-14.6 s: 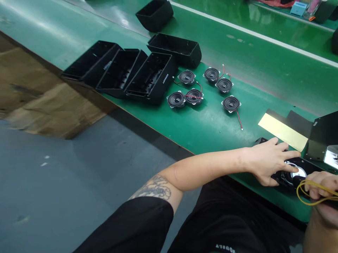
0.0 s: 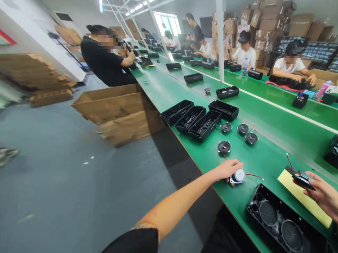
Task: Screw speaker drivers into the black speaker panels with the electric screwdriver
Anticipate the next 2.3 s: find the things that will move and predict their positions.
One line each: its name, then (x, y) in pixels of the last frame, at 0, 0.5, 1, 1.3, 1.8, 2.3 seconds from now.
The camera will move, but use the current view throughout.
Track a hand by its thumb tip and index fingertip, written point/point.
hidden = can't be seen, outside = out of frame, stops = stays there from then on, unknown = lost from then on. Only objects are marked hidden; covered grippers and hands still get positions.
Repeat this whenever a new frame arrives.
round speaker driver with red wire: (304, 181) (304, 198) (304, 215) (305, 226) (298, 221) (296, 219)
round speaker driver with red wire: (238, 176) (235, 175) (275, 211) (276, 215) (273, 211) (273, 211)
left hand: (245, 163)/(240, 169) (236, 181)/(240, 169) (272, 223)/(279, 206) (271, 228)/(272, 211) (265, 214)/(273, 211) (268, 222)/(276, 212)

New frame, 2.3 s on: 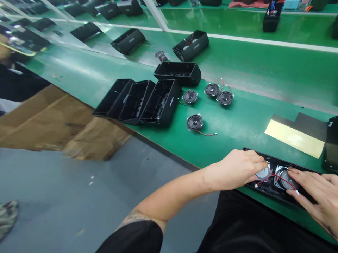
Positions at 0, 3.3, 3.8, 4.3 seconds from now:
black speaker panel: (278, 177) (292, 178) stops
round speaker driver with red wire: (286, 179) (302, 180) stops
left hand: (259, 180)/(265, 168) (288, 197)/(305, 183) stops

